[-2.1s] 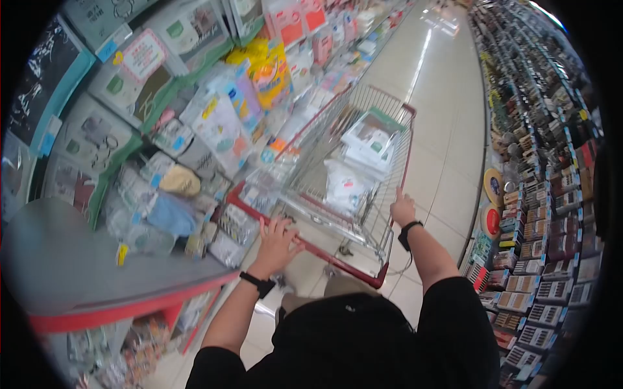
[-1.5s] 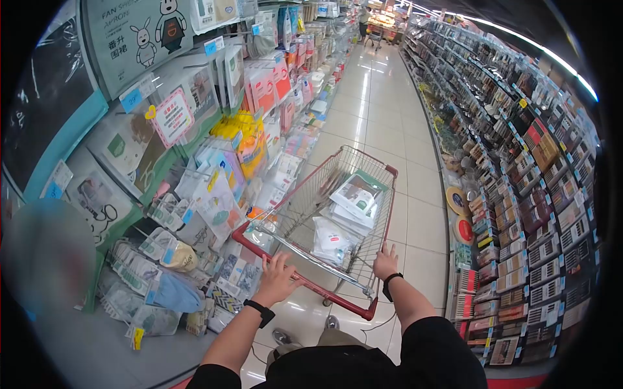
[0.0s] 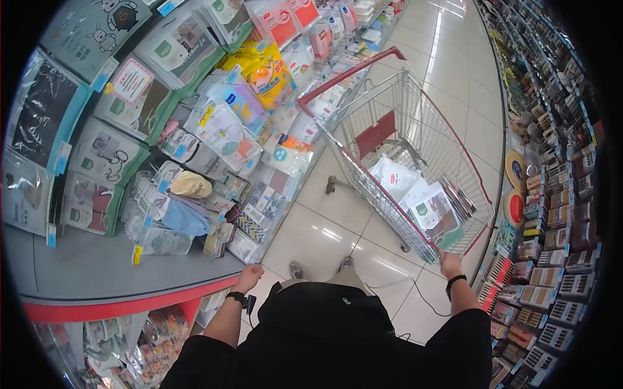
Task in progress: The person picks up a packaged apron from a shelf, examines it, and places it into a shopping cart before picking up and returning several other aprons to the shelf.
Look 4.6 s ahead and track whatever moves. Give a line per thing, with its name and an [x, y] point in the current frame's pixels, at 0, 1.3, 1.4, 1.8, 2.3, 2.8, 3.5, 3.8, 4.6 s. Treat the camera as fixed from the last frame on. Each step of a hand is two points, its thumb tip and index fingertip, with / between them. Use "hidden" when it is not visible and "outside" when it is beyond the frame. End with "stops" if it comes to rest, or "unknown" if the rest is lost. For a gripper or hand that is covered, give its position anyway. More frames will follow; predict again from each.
metal shopping cart with red trim: [404, 165] [429, 157] [426, 156] [417, 156] [405, 146] stops
packaged brown apron in white and green bag: [433, 216] [433, 216] [433, 216] [433, 216] [433, 216] [359, 165] [356, 162] [342, 148] [270, 121]
left hand: [263, 271]/[262, 269] [296, 254]/[293, 246] [296, 250]/[293, 243] [284, 223]/[284, 216] [294, 185]/[299, 173] [308, 194]/[311, 188] [270, 186]/[268, 183] [263, 168]/[263, 162] [242, 153]/[242, 143]
right hand: [439, 252]/[443, 258] [387, 211]/[405, 212] [380, 208]/[397, 210] [365, 205]/[377, 210] [349, 204]/[352, 216] [379, 169]/[383, 175] [379, 166]/[382, 164] [365, 137]/[369, 137] [283, 68]/[287, 66]

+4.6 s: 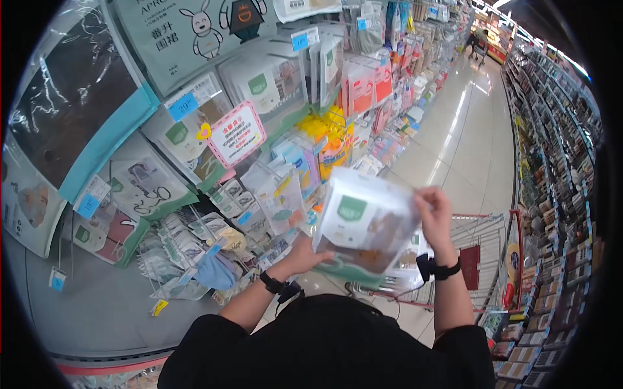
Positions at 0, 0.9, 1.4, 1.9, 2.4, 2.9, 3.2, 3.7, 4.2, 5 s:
metal shopping cart with red trim: [453, 265] [441, 262] [448, 241] [439, 216] [435, 204] stops
packaged brown apron in white and green bag: [364, 226] [325, 159] [348, 157] [344, 156] [289, 184] [286, 192] [296, 192] [308, 191] [315, 190] [332, 182]
left hand: [333, 254]/[332, 240] [336, 183]/[331, 180] [365, 176]/[358, 176] [344, 175]/[338, 170] [306, 213]/[298, 205] [313, 225]/[303, 218] [322, 229]/[313, 222] [331, 237]/[320, 227] [337, 233]/[328, 224] [350, 221]/[342, 212]
right hand: [417, 199]/[419, 196] [428, 301]/[430, 305] [430, 286]/[438, 288] [435, 262]/[438, 261] [437, 248]/[439, 247] [437, 243]/[441, 239] [439, 243]/[440, 240] [443, 235]/[441, 238] stops

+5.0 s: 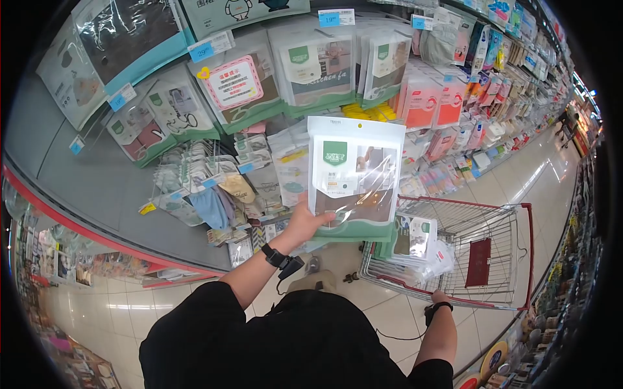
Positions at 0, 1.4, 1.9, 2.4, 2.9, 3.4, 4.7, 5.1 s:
metal shopping cart with red trim: [450, 253] [441, 258] [435, 260] [427, 254] [422, 253] hidden [450, 259] [457, 260]
packaged brown apron in white and green bag: [353, 179] [254, 173] [227, 173] [200, 156] [173, 161] hidden [365, 229] [382, 222]
left hand: [331, 215]/[330, 203] [254, 212]/[253, 204] [230, 212]/[228, 204] [199, 196]/[198, 186] [166, 200]/[166, 190] unknown
right hand: [436, 292]/[435, 294] [432, 295]/[433, 294] [425, 299]/[429, 298] [404, 300]/[412, 298] [340, 287]/[353, 287] unknown

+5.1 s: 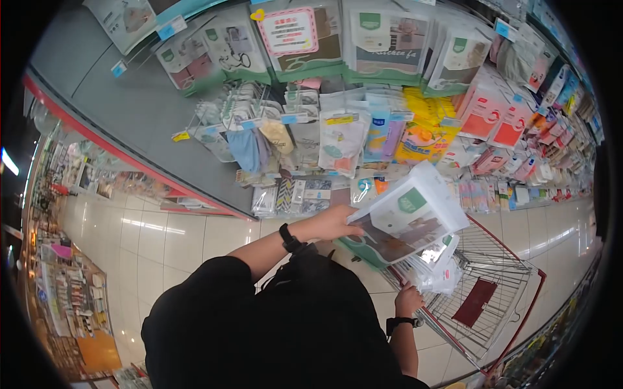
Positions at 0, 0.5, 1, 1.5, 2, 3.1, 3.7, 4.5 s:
metal shopping cart with red trim: [459, 287] [462, 274] [464, 270] [465, 268] [464, 269] [468, 271] stops
packaged brown apron in white and green bag: [404, 219] [413, 178] [398, 151] [401, 150] [408, 157] [418, 234] [416, 184] [421, 184]
left hand: [361, 232]/[360, 223] [376, 207]/[381, 191] [372, 182]/[372, 172] [374, 187]/[373, 173] [377, 197]/[377, 180] [377, 224]/[381, 217] [377, 201]/[381, 189] [387, 199]/[389, 187]
right hand: [409, 282]/[410, 291] [416, 281]/[419, 288] [422, 283]/[425, 289] [423, 284]/[426, 289] [422, 284]/[425, 289] [420, 286]/[421, 291] stops

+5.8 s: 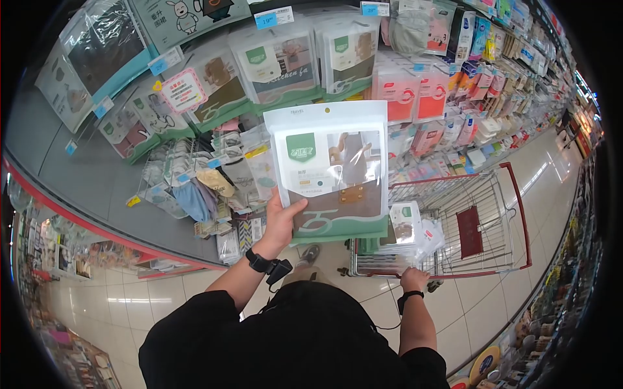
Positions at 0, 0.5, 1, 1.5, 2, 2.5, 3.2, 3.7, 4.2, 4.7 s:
metal shopping cart with red trim: [440, 229] [442, 224] [435, 230] [435, 236] [437, 239] [438, 234] [443, 241] [445, 242] [439, 238] [433, 238]
packaged brown apron in white and green bag: [331, 173] [335, 184] [283, 202] [315, 183] [313, 187] [324, 192] [317, 193] [338, 203] [360, 282] [357, 283]
left hand: [303, 200]/[301, 184] [295, 204]/[303, 195] [285, 218]/[309, 204] [296, 206]/[296, 194] [295, 213]/[292, 201] [303, 217]/[302, 205] [294, 214]/[291, 200] [317, 225]/[315, 212] [322, 266]/[340, 264] [321, 269]/[337, 267]
right hand: [409, 273]/[410, 274] [415, 275]/[417, 276] [417, 280]/[420, 281] [418, 286]/[422, 286] [417, 292]/[423, 290] [419, 288]/[421, 289] stops

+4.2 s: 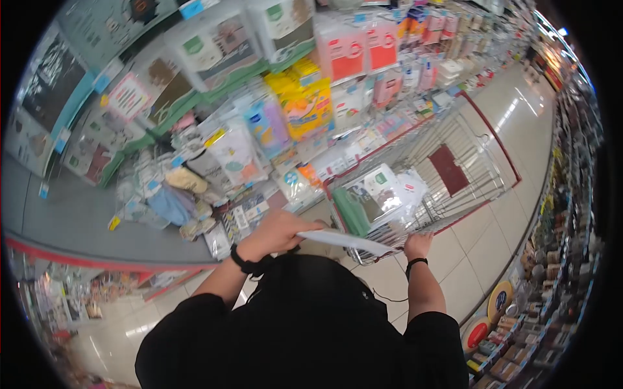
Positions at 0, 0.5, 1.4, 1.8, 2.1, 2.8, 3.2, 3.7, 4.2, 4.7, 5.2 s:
metal shopping cart with red trim: [421, 183] [414, 183] [412, 186] [399, 192] [391, 200] [378, 217] [373, 219] [377, 213] [382, 211] [367, 221] [364, 219]
packaged brown apron in white and green bag: [346, 241] [343, 243] [327, 241] [291, 260] [234, 283] [188, 305] [186, 305] [179, 281] [138, 253] [131, 253] [128, 235]
left hand: [303, 233]/[320, 227] [303, 237]/[317, 230] [285, 239]/[299, 231] [255, 255]/[265, 249] [208, 279]/[214, 274] [173, 303]/[173, 299] [172, 303]/[172, 299] [166, 291]/[164, 282] [136, 279]/[135, 273] [133, 277]/[131, 269] [131, 262]/[129, 253]
right hand: [412, 235]/[415, 238] [409, 234]/[415, 238] [411, 242]/[410, 236] [360, 256]/[367, 250] [350, 267]/[362, 253] [341, 292]/[366, 268] [331, 295]/[360, 271] [330, 294]/[360, 269] [337, 288]/[359, 269] [318, 289]/[338, 276] [311, 294]/[322, 282]

